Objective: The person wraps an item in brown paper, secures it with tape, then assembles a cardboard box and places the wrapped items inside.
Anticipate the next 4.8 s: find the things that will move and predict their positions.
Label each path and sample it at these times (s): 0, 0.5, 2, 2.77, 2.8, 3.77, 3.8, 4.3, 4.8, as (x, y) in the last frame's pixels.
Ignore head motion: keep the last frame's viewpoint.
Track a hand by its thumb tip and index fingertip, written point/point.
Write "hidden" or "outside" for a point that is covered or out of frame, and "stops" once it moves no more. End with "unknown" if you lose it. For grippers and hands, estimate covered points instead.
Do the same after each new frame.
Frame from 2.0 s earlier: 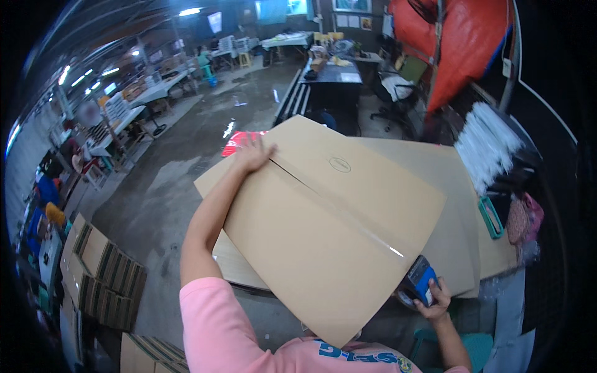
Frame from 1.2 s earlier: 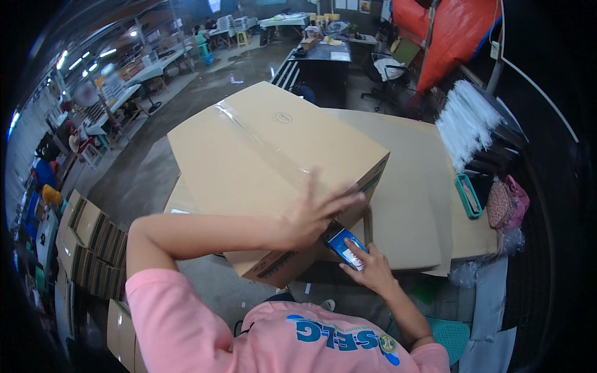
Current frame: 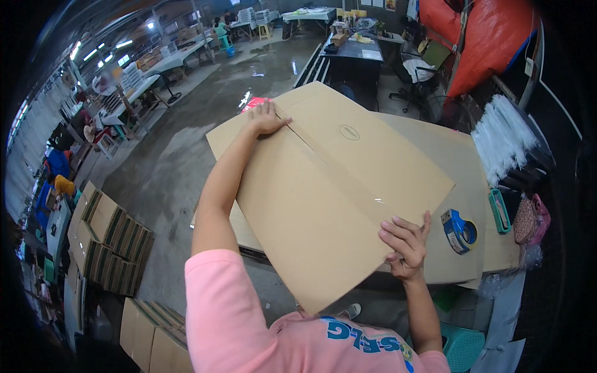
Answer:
cardboard box with green stripe: (331, 191) (331, 192) (114, 339) (133, 348) stops
cardboard box with green stripe: hidden hidden (211, 184) (211, 184) (211, 184) (209, 169) (205, 168) (119, 159) (86, 181)
left hand: (292, 120)/(268, 100) (276, 97)/(263, 101) (153, 349)/(137, 348) (196, 264)/(188, 255) (197, 259)/(189, 250) (193, 166)/(193, 171) (187, 163)/(187, 168) (92, 148)/(93, 147) unknown
right hand: (385, 253)/(382, 234) (400, 269)/(426, 244) (159, 265)/(153, 261) (110, 288)/(107, 273) (111, 281)/(109, 267) (278, 201)/(288, 187) (277, 198)/(284, 183) (135, 126)/(121, 92) (136, 112)/(143, 87)

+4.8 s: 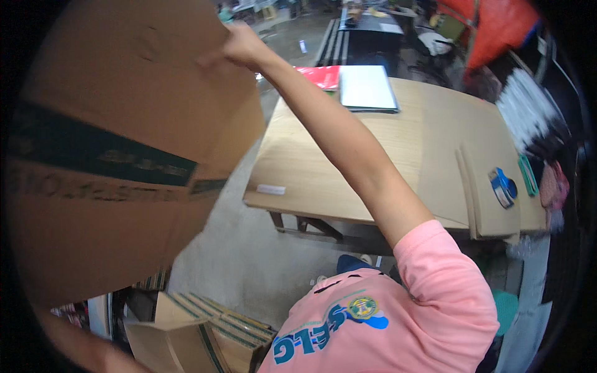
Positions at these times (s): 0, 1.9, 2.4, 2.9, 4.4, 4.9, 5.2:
cardboard box with green stripe: (126, 154) (456, 84) (414, 145) (398, 136) (442, 110) (422, 127) (420, 124)

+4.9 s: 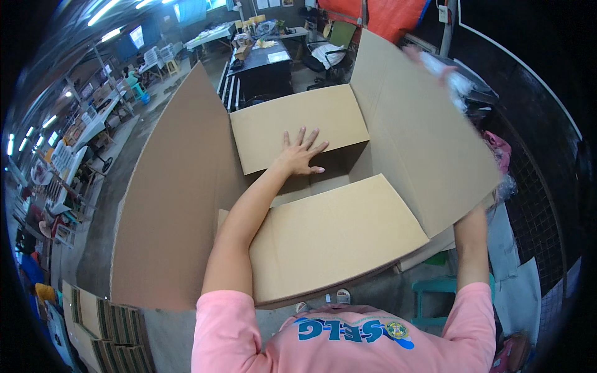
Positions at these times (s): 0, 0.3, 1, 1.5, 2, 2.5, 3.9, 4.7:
cardboard box with green stripe: (303, 191) (304, 183) (322, 189) (298, 209) (293, 219) (265, 240) (270, 198) (275, 200)
left hand: (321, 172)/(325, 142) (251, 92)/(249, 72) (292, 159)/(290, 128) (220, 214)/(209, 192) (191, 247)/(173, 224) (292, 305)/(240, 293) (165, 188)/(161, 179) (165, 184)/(161, 175)
right hand: (435, 98)/(412, 72) (327, 197)/(325, 155) (345, 153)/(347, 148) (358, 164)/(364, 131) (342, 129)/(338, 91) (238, 154)/(236, 122) (356, 208)/(352, 180) (343, 212)/(341, 177)

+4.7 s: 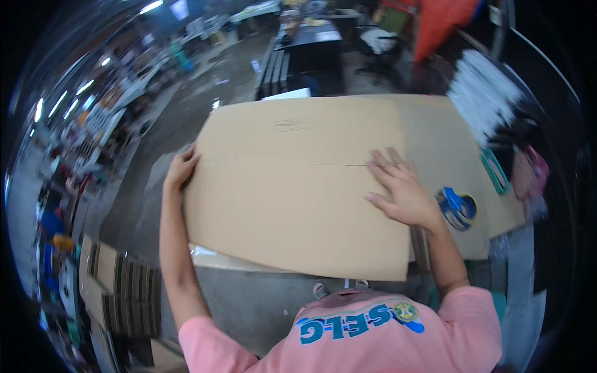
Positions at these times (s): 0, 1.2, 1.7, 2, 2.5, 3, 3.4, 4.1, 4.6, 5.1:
blue tape dispenser: (456, 207) (258, 146) (250, 149) (249, 153) (244, 158) (234, 155) (235, 156) (446, 136) (438, 160) (413, 179)
cardboard box with green stripe: (298, 182) (289, 195) (271, 203) (271, 203) (271, 203) (272, 188) (251, 186) (295, 188) (297, 189) (312, 182)
left hand: (188, 159)/(185, 151) (186, 161)/(185, 155) (199, 123)/(234, 148) (221, 131)/(226, 138) (158, 152)/(160, 158) (185, 171)/(184, 174) (175, 158)/(173, 170) (179, 147)/(173, 162) (175, 148)/(170, 163) (255, 165)/(226, 152)
right hand: (366, 200)/(367, 164) (278, 153)/(251, 117) (280, 162)/(252, 128) (279, 165)/(249, 132) (259, 164)/(242, 138) (243, 166)/(230, 147) (244, 165)/(231, 145) (469, 164)/(444, 128) (454, 187)/(437, 154) (418, 202)/(415, 174)

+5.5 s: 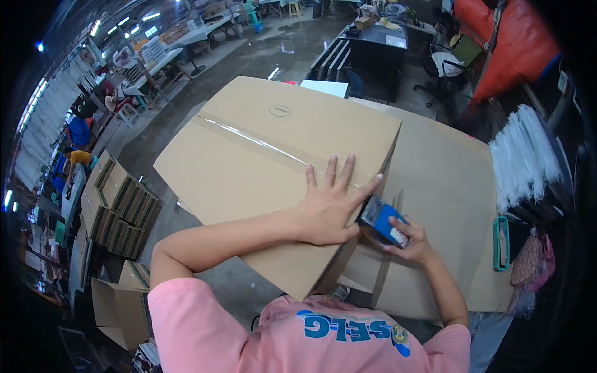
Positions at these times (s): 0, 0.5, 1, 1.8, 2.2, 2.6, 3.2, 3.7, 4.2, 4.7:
blue tape dispenser: (384, 224) (382, 260) (330, 132) (177, 100) (374, 166) (423, 241) (423, 246) stops
cardboard box with green stripe: (280, 177) (292, 170) (261, 178) (256, 170) (273, 172) (280, 173) (274, 170) (271, 170) (270, 173) (133, 87)
left hand: (354, 225)/(378, 176) (339, 254)/(346, 246) (187, 126)/(178, 128) (188, 128)/(184, 133) (190, 128)/(184, 133) (211, 122)/(204, 120) (195, 113)/(201, 122) (204, 112)/(207, 124) (185, 82)/(180, 95) (21, 180)/(27, 160)
right hand: (387, 250)/(389, 219) (391, 263)/(379, 248) (348, 154)/(348, 107) (180, 109)/(178, 87) (375, 198)/(384, 149) (403, 252)/(420, 228) (213, 150)/(215, 122) (308, 209)/(297, 160) (405, 170)/(360, 165) (320, 63)/(286, 76)

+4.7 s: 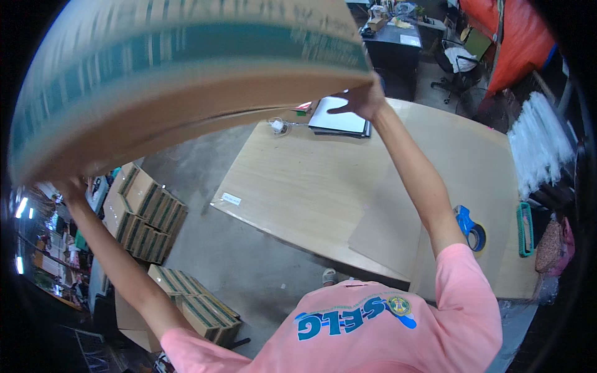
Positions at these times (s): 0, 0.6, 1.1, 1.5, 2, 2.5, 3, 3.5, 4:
blue tape dispenser: (469, 228) (469, 228) (469, 228) (493, 245) (521, 280) stops
cardboard box with green stripe: (191, 79) (255, 179) (266, 158) (266, 158) (266, 158) (266, 158) (266, 158) (266, 158) (282, 163)
brown paper-wrapped package: (457, 247) (457, 247) (457, 247) (457, 247) (464, 247) (460, 224) (245, 36) (245, 136) (271, 171)
left hand: (63, 161)/(70, 144) (220, 255)/(226, 244) (287, 267)/(291, 266) (360, 238)/(365, 232) (409, 250)/(403, 242) (445, 225)/(429, 202) (187, 96)/(136, 82) (198, 174)/(196, 169) (239, 211)/(243, 215)
right hand: (368, 60)/(338, 72) (348, 147)/(357, 147) (381, 200)/(388, 185) (481, 264)/(497, 256) (496, 261)/(501, 253) (504, 229)/(493, 225) outside (241, 97)/(250, 110) (281, 184)/(292, 168)

